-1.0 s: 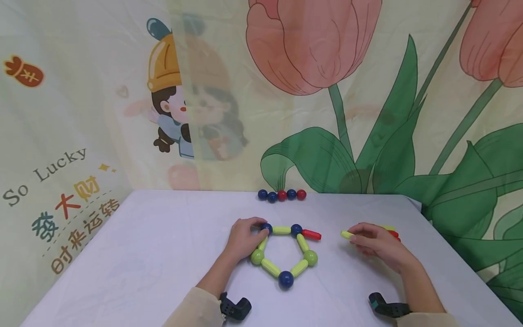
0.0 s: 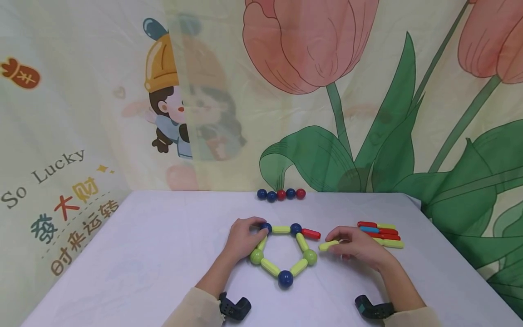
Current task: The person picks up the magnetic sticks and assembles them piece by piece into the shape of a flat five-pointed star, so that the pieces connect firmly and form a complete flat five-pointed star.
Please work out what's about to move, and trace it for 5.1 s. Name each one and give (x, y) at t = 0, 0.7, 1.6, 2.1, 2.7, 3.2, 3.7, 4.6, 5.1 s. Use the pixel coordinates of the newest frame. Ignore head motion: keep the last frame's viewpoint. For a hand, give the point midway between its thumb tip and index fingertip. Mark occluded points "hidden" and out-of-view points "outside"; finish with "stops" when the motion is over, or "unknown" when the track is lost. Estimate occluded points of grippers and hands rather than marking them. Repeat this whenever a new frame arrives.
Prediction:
right hand: (325, 246) (322, 248) (321, 244) (320, 235) (309, 205) (305, 189) (306, 191) (303, 195) (300, 200)

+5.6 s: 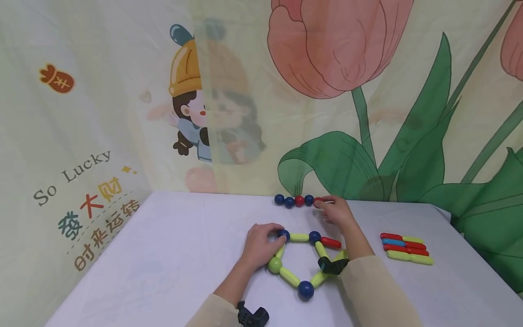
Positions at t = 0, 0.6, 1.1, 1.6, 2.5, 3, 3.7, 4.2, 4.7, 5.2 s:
red magnetic ball: (318, 203) (324, 206) (336, 215) (345, 224) (353, 244) (351, 245) (348, 245) (347, 245) (347, 245) (345, 241)
right hand: (318, 202) (325, 205) (336, 216) (344, 224) (352, 245) stops

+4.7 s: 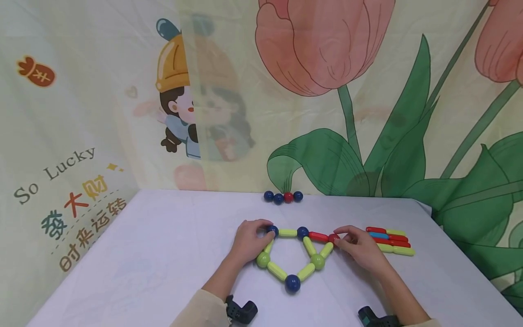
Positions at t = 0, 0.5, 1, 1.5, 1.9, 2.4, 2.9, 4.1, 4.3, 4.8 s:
pentagon frame of magnetic sticks and balls: (290, 256) (291, 255) (295, 254) (300, 259) stops
lime green magnetic stick: (327, 250) (326, 246) (324, 239) (315, 231) (313, 230) (305, 226) (300, 226) stops
red magnetic ball: (333, 239) (332, 235) (327, 227) (309, 219) (306, 218) (297, 215) (291, 215) stops
right hand: (333, 238) (335, 241) (325, 248) (325, 245) (323, 245) (319, 247) (320, 247) (377, 247) (378, 252) (373, 248)

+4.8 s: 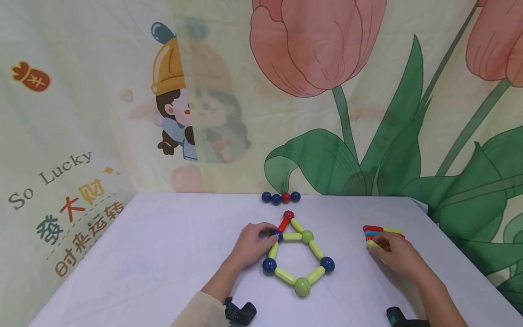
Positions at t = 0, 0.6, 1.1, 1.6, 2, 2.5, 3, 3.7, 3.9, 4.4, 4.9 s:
lime green magnetic stick: (375, 244) (362, 240) (347, 237) (329, 232) (325, 234) (323, 237) stops
right hand: (371, 247) (356, 243) (341, 241) (323, 235) (317, 237) (316, 240) (319, 241) (336, 244) (344, 244) (363, 241) (381, 242)

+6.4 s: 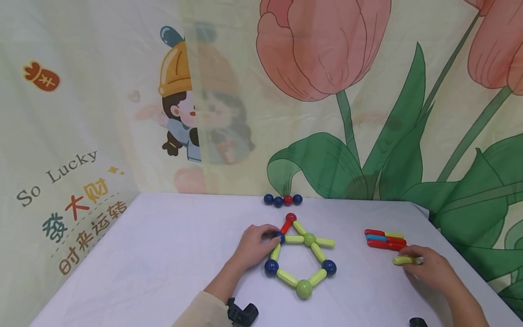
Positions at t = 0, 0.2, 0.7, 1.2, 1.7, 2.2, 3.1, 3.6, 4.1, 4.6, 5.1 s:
lime green magnetic stick: (404, 260) (399, 260) (388, 256) (373, 253) (351, 254) (346, 257) (337, 257) stops
right hand: (401, 264) (399, 265) (388, 260) (372, 257) (350, 258) (344, 258) (336, 249) (335, 251) (335, 253) (340, 240) (320, 215)

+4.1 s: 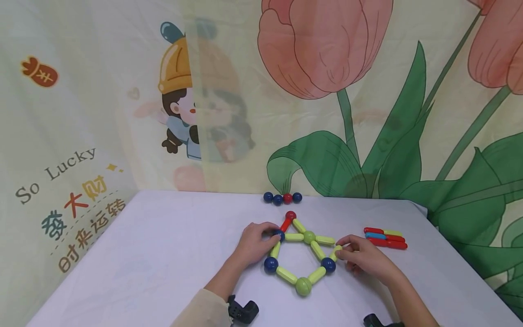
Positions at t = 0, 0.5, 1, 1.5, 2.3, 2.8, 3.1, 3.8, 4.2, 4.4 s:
dark blue magnetic ball: (297, 197) (297, 197) (297, 197) (297, 197) (297, 197) (302, 198) (303, 201) (308, 195) (312, 199) (317, 204)
right hand: (335, 251) (340, 238) (320, 213) (308, 198) (299, 197) (300, 198) (300, 201) (306, 193) (311, 198) (315, 202)

